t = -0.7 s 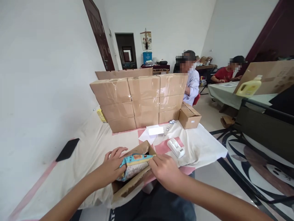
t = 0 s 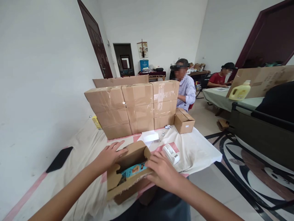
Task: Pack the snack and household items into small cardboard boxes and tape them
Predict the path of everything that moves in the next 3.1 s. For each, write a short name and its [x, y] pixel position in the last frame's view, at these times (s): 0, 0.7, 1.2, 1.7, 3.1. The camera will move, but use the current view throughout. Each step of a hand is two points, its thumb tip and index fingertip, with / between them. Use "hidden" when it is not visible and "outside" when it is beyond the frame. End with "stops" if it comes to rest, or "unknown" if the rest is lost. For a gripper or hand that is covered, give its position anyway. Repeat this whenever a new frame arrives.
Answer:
small oblong cardboard box: [129, 172] [128, 173] [132, 172] [130, 167] [132, 163]
left hand: [116, 155]/[125, 150] [103, 172]/[111, 160] [125, 187]/[127, 166] [177, 168]/[171, 147] [131, 159]/[132, 156]
right hand: [147, 174]/[147, 169] [148, 162]/[148, 143] [178, 147]/[176, 153] [169, 152]/[172, 155] [145, 159]/[141, 146]

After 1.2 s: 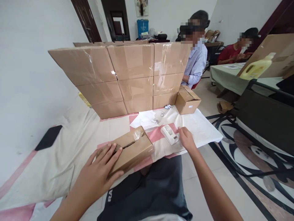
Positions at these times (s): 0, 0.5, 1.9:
small oblong cardboard box: [127, 152] [125, 146] [127, 143]
left hand: [119, 168]/[121, 148] [175, 148]/[171, 128] [124, 141]/[125, 138]
right hand: [179, 128]/[176, 134] [168, 132]/[170, 135] [141, 142]/[137, 127]

